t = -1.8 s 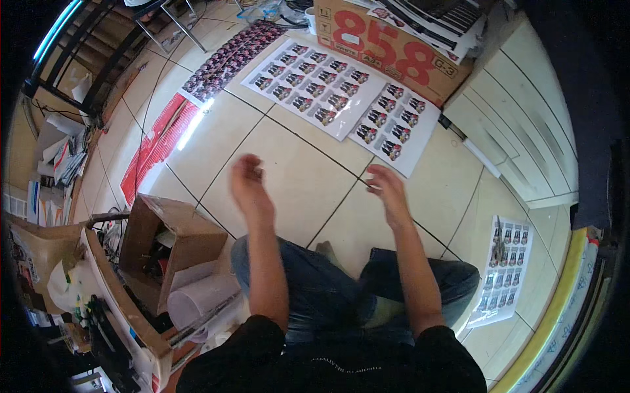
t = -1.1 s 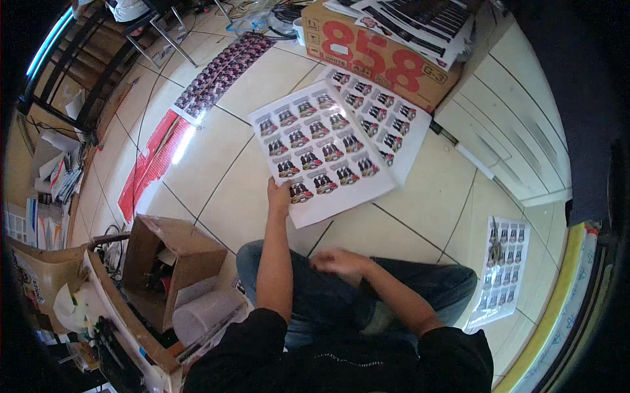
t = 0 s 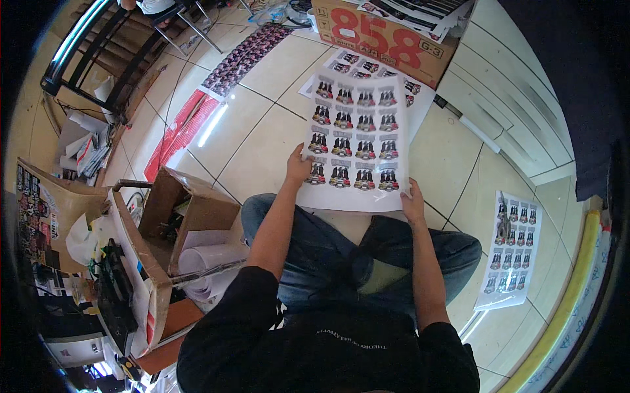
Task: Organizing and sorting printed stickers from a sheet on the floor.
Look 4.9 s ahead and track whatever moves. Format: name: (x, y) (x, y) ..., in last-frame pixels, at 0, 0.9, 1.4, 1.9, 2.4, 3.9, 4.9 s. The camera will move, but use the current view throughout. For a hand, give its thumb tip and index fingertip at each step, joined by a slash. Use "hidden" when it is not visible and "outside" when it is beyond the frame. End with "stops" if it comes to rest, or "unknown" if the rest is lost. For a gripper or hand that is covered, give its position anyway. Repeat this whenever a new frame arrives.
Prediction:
sticker sheet with black figures and cars: (355, 138) (359, 115) (360, 116) (359, 118) (359, 121) (368, 96) (368, 96)
left hand: (312, 160)/(306, 147) (312, 150)/(309, 139) (313, 150)/(309, 139) (313, 151)/(309, 140) (316, 153)/(312, 141) (354, 139)/(352, 146) (309, 257)/(312, 247)
right hand: (401, 194)/(408, 178) (404, 186)/(409, 173) (405, 188)/(409, 173) (404, 187)/(409, 174) (406, 186)/(411, 173) (417, 185)/(420, 178) outside

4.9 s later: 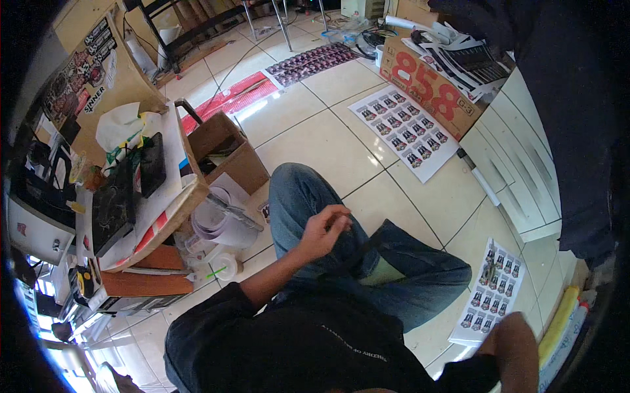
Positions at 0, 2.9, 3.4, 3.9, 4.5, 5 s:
sheet of red logo stickers: hidden hidden hidden (479, 83) (452, 89) (442, 92)
left hand: (341, 218)/(346, 211) (189, 252)/(118, 205) (349, 115)/(353, 115) (350, 120)/(354, 122) (383, 143)/(384, 144) (380, 141)/(385, 148)
right hand: (514, 361)/(520, 351) (559, 276)/(574, 254) (476, 109)/(484, 110) (492, 67)/(488, 68) (474, 109)/(473, 112) (437, 125)/(436, 127)

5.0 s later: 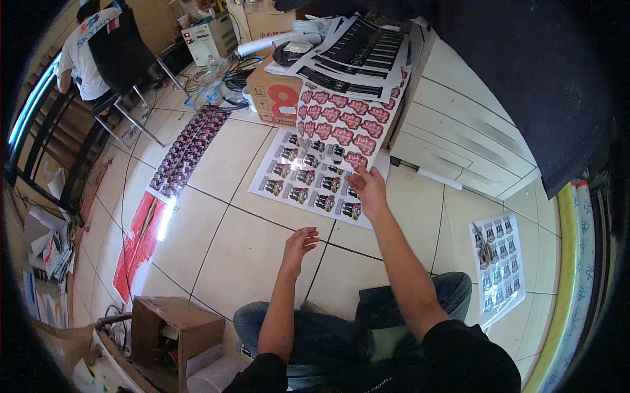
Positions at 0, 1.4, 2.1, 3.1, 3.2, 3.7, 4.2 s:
sheet of red logo stickers: (345, 120) (328, 227) (328, 227) (327, 240) (323, 238) (339, 240) (355, 269)
bunch of red die-cut stickers: hidden hidden hidden hidden hidden (246, 178) (271, 216)
left hand: (304, 229)/(314, 228) (274, 201)/(264, 182) (339, 267)/(302, 252) (298, 251)/(280, 251) (299, 251)/(291, 250) (282, 260)/(277, 245) (295, 253)/(294, 245)
right hand: (360, 167)/(359, 169) (366, 292)/(368, 271) (373, 250)/(381, 219) (375, 263)/(380, 243) (374, 265)/(372, 246) (415, 267)/(413, 246) (419, 306)/(413, 288)

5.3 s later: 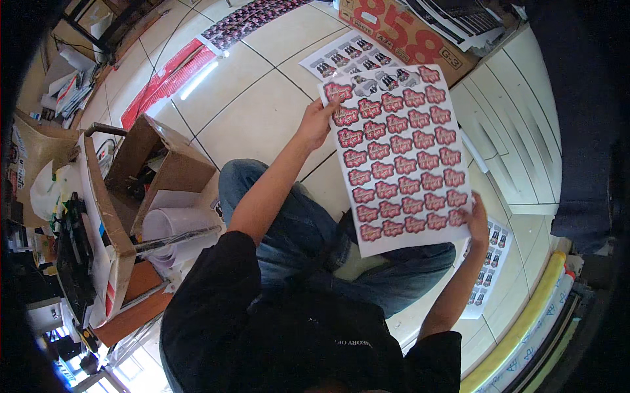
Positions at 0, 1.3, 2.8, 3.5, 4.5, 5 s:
sheet of red logo stickers: (399, 159) (393, 149) (392, 149) (388, 152) stops
bunch of red die-cut stickers: (338, 92) (334, 151) (338, 146) (381, 180) (352, 156) (343, 155)
left hand: (339, 99)/(345, 98) (330, 153)/(332, 150) (331, 162)/(334, 169) (339, 156)/(335, 161) (330, 150)/(336, 150) (328, 154)/(336, 156)
right hand: (461, 213)/(468, 191) (339, 162)/(346, 145) (338, 145)/(341, 144) (379, 181)/(381, 178) (351, 158)/(352, 152) (345, 158)/(347, 151)

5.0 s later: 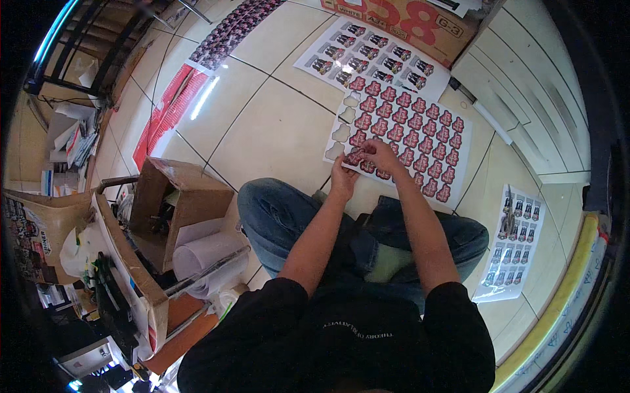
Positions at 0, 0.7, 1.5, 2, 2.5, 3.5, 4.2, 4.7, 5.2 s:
sheet of red logo stickers: (402, 138) (402, 136) (392, 143) (390, 143) (416, 147) (425, 163) stops
bunch of red die-cut stickers: (358, 153) (378, 160) (380, 153) (383, 145) (422, 156) (406, 157) (406, 158) (375, 115) (373, 119)
left hand: (342, 155)/(352, 154) (366, 163)/(365, 161) (356, 164)/(361, 161) (359, 173)/(357, 168) (362, 160)/(370, 160) (368, 117)/(371, 120) (366, 112)/(374, 116) (367, 117)/(372, 117) (367, 120)/(372, 120)
right hand: (361, 155)/(362, 147) (382, 157)/(378, 152) (383, 157)/(379, 145) (387, 150)/(389, 138) (425, 159)/(430, 152) (410, 160)/(410, 151) (410, 157)/(411, 148) (377, 110)/(379, 104) (376, 120)/(379, 119)

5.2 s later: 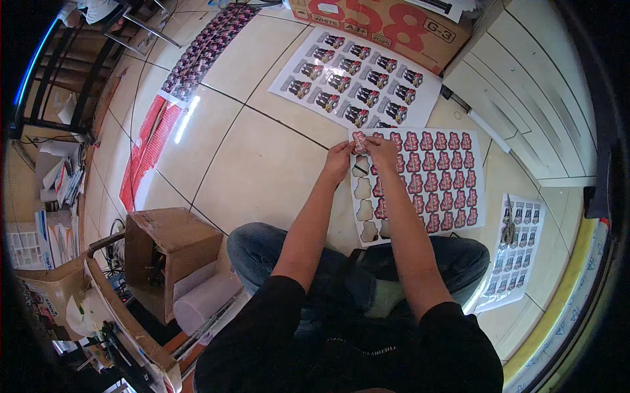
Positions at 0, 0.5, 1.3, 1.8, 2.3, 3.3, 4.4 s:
bunch of red die-cut stickers: (360, 141) (359, 147) (374, 161) (395, 166) (394, 148) (367, 144) (366, 148)
left hand: (354, 144)/(359, 143) (355, 132)/(355, 139) (347, 127)/(349, 133) (371, 144)/(367, 145) (361, 137)/(366, 138) (359, 140)/(358, 144) (361, 140)/(357, 142)
right hand: (364, 143)/(366, 140) (362, 150)/(365, 147) (382, 162)/(381, 161) (400, 168)/(400, 164) (397, 153)/(398, 149) (371, 143)/(374, 142) (370, 145)/(370, 145)

